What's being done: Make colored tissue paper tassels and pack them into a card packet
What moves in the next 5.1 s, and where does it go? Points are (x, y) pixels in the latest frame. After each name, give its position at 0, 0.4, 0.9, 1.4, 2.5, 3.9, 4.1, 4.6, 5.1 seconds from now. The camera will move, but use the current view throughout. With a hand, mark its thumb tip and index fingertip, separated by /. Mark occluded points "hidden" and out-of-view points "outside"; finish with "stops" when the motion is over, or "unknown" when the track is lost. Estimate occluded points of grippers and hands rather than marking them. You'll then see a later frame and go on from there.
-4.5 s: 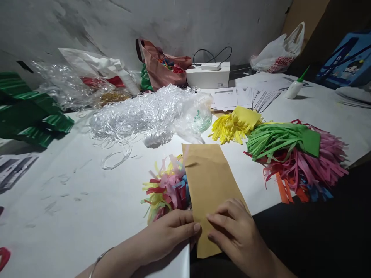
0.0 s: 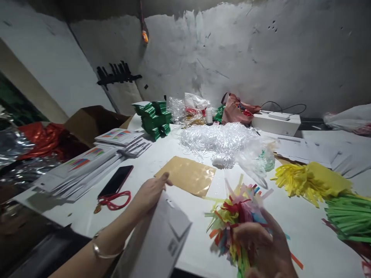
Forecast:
multicolored tissue tassel bundle: (241, 220) (253, 201) (253, 201) (253, 201) (253, 201) (253, 201) (253, 201) (248, 217) (235, 222)
white printed card packet: (157, 243) (205, 268) (234, 264) (236, 260) (240, 256) (195, 209) (184, 204) (188, 195) (191, 194)
left hand: (171, 171)/(172, 186) (200, 216)/(205, 203) (223, 221)/(220, 217) (227, 222)/(225, 219) (226, 220)/(225, 212) unknown
right hand: (239, 276)/(257, 210) (238, 229)/(269, 189) (245, 242)/(252, 254) (247, 226)/(248, 234) (236, 229)/(256, 187) (223, 238)/(212, 235) (194, 245)/(195, 240) (231, 207)/(241, 191) (238, 261)/(225, 230)

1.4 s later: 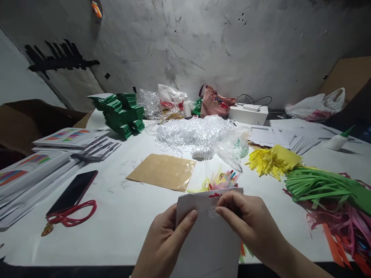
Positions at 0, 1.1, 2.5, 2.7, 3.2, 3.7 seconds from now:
multicolored tissue tassel bundle: (220, 183) (220, 183) (220, 183) (220, 183) (222, 201) (206, 206)
white printed card packet: (208, 241) (212, 236) (171, 204) (160, 202) (165, 192) (167, 190)
right hand: (219, 208)/(219, 215) (210, 213)/(227, 172) (200, 225)/(190, 226) (174, 239)/(174, 234) (210, 196)/(219, 179) (216, 242)/(203, 217)

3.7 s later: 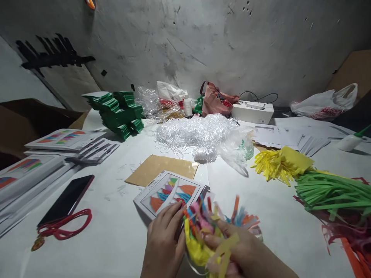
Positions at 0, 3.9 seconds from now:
white printed card packet: (168, 201) (242, 249)
left hand: (179, 224)/(186, 209) (213, 226)/(207, 215)
right hand: (224, 264)/(209, 234) (265, 239)/(271, 218)

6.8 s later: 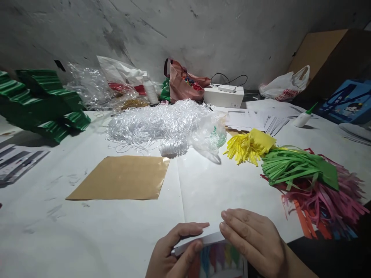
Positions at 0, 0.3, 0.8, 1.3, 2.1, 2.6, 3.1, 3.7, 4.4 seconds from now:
white printed card packet: (216, 258) (213, 259) (216, 265) (214, 264) (240, 262) (240, 257) (219, 252) (200, 220) (163, 227)
right hand: (235, 243)/(220, 230) (234, 229)/(219, 227) (215, 240)/(200, 248) (220, 247)/(215, 253) (246, 237)/(233, 233) (250, 248)/(237, 235) (233, 222)/(227, 215) (182, 272)/(181, 219) (190, 203)/(181, 198)

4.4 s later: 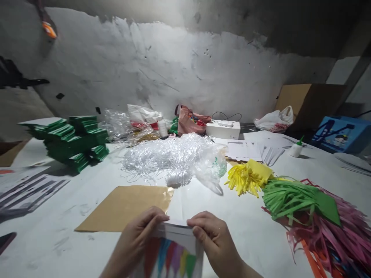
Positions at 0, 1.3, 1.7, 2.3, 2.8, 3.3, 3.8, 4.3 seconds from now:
brown sticker backing sheet: (126, 207) (156, 224) (172, 229) (175, 237) (178, 249) (182, 254) (183, 254) (183, 251)
white printed card packet: (171, 255) (102, 262) (132, 261) (137, 263) (140, 265) (144, 268) stops
left hand: (165, 214)/(165, 228) (130, 223)/(143, 227) (157, 226)/(165, 231) (164, 230)/(168, 240) (166, 231)/(174, 233) (169, 232)/(176, 234) (171, 232)/(174, 244) (170, 233)/(175, 241)
right hand: (195, 229)/(187, 226) (188, 219)/(189, 205) (180, 242)/(172, 224) (177, 244)/(172, 230) (179, 238)/(172, 236) (176, 240)/(175, 241) (179, 235)/(173, 236) (182, 236)/(172, 237)

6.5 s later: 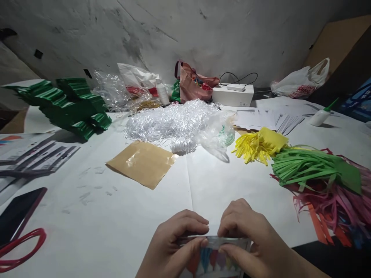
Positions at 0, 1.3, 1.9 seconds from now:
white printed card packet: (213, 259) (213, 261) (274, 173)
left hand: (205, 237)/(209, 236) (200, 245)/(203, 239) (138, 225)/(127, 195)
right hand: (229, 243)/(226, 247) (231, 241)/(224, 237) (272, 183)/(274, 172)

